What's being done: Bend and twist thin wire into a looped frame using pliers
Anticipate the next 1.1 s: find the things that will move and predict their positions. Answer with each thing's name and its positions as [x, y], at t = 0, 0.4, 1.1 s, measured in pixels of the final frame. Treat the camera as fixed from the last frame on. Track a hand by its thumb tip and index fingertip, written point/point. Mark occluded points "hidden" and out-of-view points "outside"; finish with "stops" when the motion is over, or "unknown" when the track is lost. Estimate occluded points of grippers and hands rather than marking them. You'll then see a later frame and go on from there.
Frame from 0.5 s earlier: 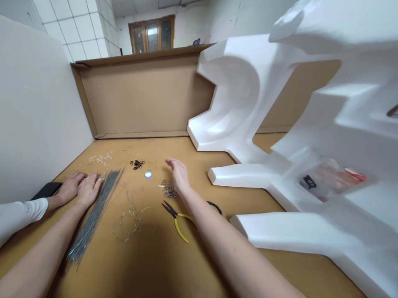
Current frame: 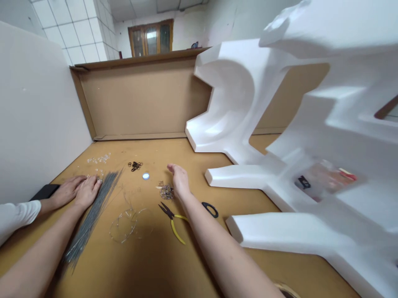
left hand: [84, 186]/[87, 183] [97, 178]/[97, 178] [97, 180]/[93, 173]

